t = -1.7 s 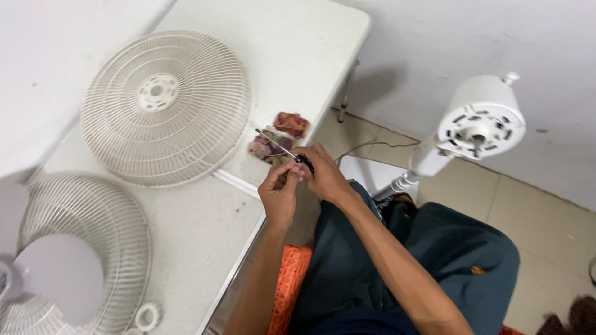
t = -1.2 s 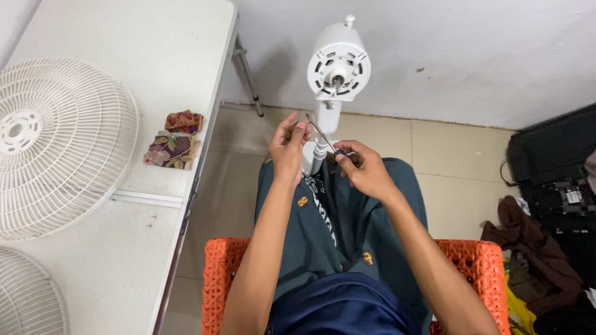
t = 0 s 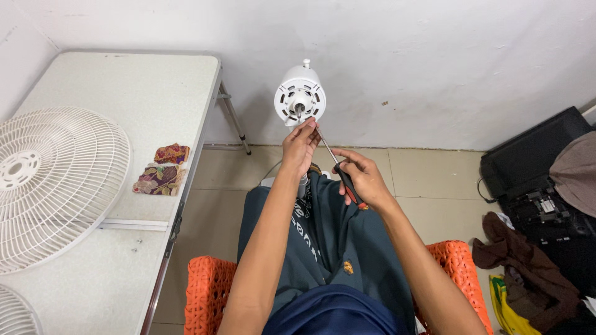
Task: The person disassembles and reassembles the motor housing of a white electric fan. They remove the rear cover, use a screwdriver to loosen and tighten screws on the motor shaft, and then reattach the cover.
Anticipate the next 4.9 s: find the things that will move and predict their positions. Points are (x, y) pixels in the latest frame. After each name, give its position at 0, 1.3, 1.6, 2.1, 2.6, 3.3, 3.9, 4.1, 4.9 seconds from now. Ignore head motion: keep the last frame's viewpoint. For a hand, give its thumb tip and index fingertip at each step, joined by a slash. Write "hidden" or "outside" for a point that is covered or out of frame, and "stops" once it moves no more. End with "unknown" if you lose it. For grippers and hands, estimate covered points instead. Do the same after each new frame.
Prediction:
black and red screwdriver: (339, 167) (335, 159) (339, 164) (343, 166) (337, 162) (327, 143) (323, 136) (323, 135) (328, 130)
small metal screw: (316, 125) (315, 119) (321, 122) (325, 125) (318, 117) (304, 97) (303, 89) stops
left hand: (312, 125)/(313, 119) (310, 119)/(308, 117) (316, 118)/(314, 116) (321, 123)/(321, 120) (315, 118)/(314, 117) (282, 104)/(272, 87) (293, 90)/(286, 75) (294, 89)/(288, 78) (302, 87)/(291, 79)
right hand: (344, 164)/(332, 150) (340, 156)/(329, 143) (339, 155)/(331, 137) (337, 152)/(330, 123) (326, 143)/(319, 111) (314, 120)/(306, 96) (310, 112)/(306, 90) (310, 110)/(305, 89) (313, 107)/(308, 90)

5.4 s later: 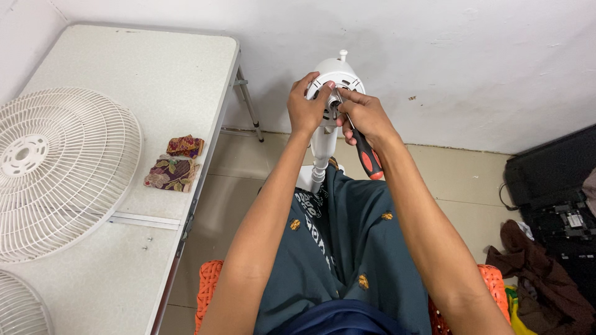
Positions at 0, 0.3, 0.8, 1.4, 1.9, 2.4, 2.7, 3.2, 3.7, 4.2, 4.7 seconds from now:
black and red screwdriver: (358, 136) (360, 136) (358, 139) (356, 140) (356, 133) (352, 126) (348, 123) (347, 119) (344, 121) (327, 126) (325, 113)
left hand: (331, 84)/(317, 74) (331, 87)/(318, 74) (332, 86)/(316, 75) (334, 86)/(318, 75) (327, 86)/(318, 72) (318, 83)/(315, 71) (316, 84)/(311, 67) (324, 108)/(334, 91) (330, 104)/(336, 90) (329, 105)/(335, 88) (317, 101)/(315, 81)
right hand: (343, 109)/(335, 90) (344, 111)/(335, 91) (342, 113)/(337, 94) (342, 112)/(337, 91) (344, 105)/(342, 98) (340, 98)/(335, 95) (338, 93)/(332, 95) (337, 94)/(327, 102) (343, 95)/(336, 101) (330, 172)/(318, 139) (324, 150)/(320, 133)

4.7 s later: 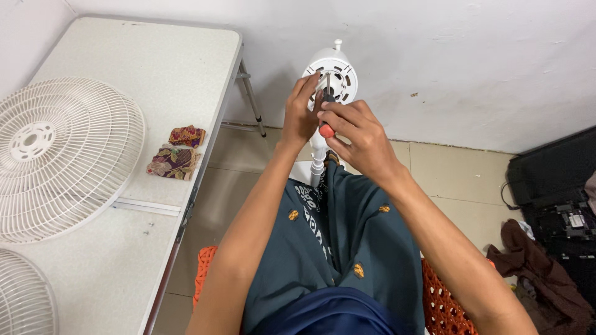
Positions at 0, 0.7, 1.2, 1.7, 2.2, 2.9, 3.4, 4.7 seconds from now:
left hand: (320, 91)/(319, 70) (334, 110)/(340, 93) (332, 114)/(341, 92) (332, 109)/(332, 86) (329, 119)/(328, 99) (328, 115)/(330, 94) (336, 119)/(332, 92) (337, 116)/(332, 96)
right hand: (326, 135)/(322, 117) (339, 131)/(336, 109) (337, 124)/(332, 108) (327, 117)/(321, 100) (325, 129)/(321, 113) (330, 129)/(322, 113) (334, 124)/(332, 108) (332, 122)/(343, 107)

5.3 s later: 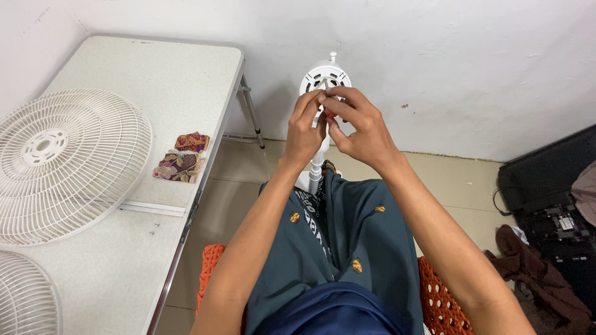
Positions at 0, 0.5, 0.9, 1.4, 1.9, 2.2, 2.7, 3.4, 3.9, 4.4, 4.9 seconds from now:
black and red screwdriver: (329, 97) (331, 97) (329, 102) (329, 102) (328, 102) (331, 100) (329, 101) (330, 98) (331, 98) (332, 100) (341, 109)
left hand: (326, 111)/(326, 92) (331, 119)/(323, 90) (327, 123)/(326, 98) (328, 123)/(325, 101) (327, 121)/(326, 99) (334, 121)/(325, 97) (327, 121)/(328, 99) (331, 118)/(323, 92) (325, 119)/(330, 96) (324, 119)/(323, 94) (333, 124)/(335, 99)
right hand: (327, 120)/(326, 99) (326, 122)/(330, 103) (325, 130)/(328, 112) (317, 127)/(332, 112) (315, 129)/(333, 112) (318, 122)/(331, 109) (318, 126)/(334, 110) (326, 120)/(328, 103) (322, 121)/(336, 108) (321, 119)/(336, 104) (333, 126)/(335, 115)

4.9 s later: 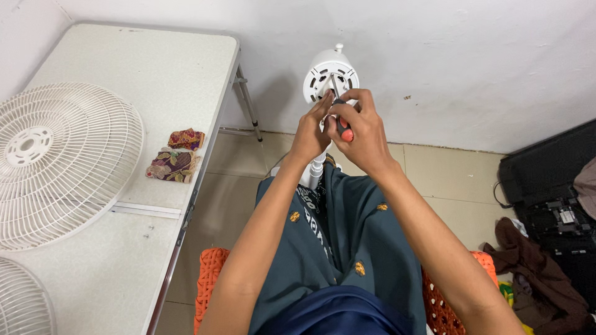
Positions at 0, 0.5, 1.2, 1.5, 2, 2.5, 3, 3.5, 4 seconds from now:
black and red screwdriver: (339, 105) (347, 107) (366, 98) (355, 99) (377, 102) (384, 99) (369, 96) (358, 94) (362, 93)
white fan motor housing on stand: (331, 79) (331, 79) (346, 79) (326, 77) (349, 76) (358, 77) (345, 77) (339, 77) (342, 85)
small metal screw: (332, 74) (337, 75) (343, 76) (323, 72) (341, 76) (350, 76) (336, 76) stops
left hand: (330, 120)/(331, 93) (329, 123)/(339, 91) (349, 102)/(348, 98) (324, 105)/(297, 92) (346, 100)/(308, 84) (360, 105)/(318, 93) (352, 103)/(306, 78) (349, 97)/(307, 68) (346, 102)/(305, 69)
right hand: (331, 123)/(333, 112) (342, 125)/(345, 106) (367, 105)/(374, 96) (362, 111)/(369, 100) (387, 110)/(393, 102) (392, 105)/(396, 97) (376, 110)/(380, 93) (362, 102)/(363, 93) (363, 101)/(372, 93)

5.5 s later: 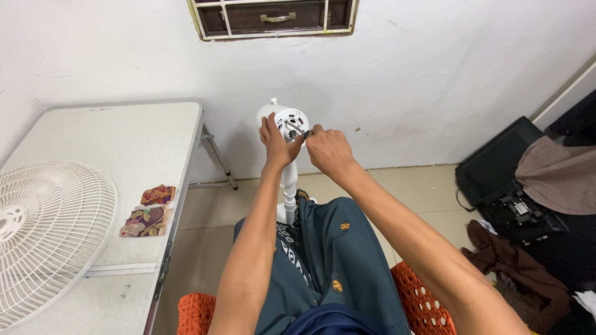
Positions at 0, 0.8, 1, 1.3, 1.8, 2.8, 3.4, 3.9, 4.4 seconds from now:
black and red screwdriver: (306, 134) (307, 134) (304, 132) (307, 133) (310, 136) (301, 128) (312, 137) (237, 163) (137, 260)
white fan motor housing on stand: (284, 124) (284, 123) (284, 121) (284, 119) (283, 121) (288, 116) (284, 117) (266, 125) (266, 125)
small metal screw: (287, 122) (287, 121) (287, 120) (285, 119) (283, 120) (289, 115) (284, 116) (259, 124) hidden
left hand: (302, 139)/(270, 113) (302, 141)/(270, 114) (304, 139)/(271, 113) (303, 138)/(271, 113) (302, 139)/(270, 112) (308, 134)/(275, 108) (305, 135)/(265, 107) (231, 173)/(229, 170) (118, 316)/(118, 310)
right hand: (317, 145)/(319, 141) (318, 142)/(320, 140) (313, 141)/(315, 140) (308, 137)/(319, 149) (309, 133)/(315, 146) (310, 144)/(308, 141) (310, 139)/(323, 157) (237, 167)/(240, 174) (139, 268)/(143, 261)

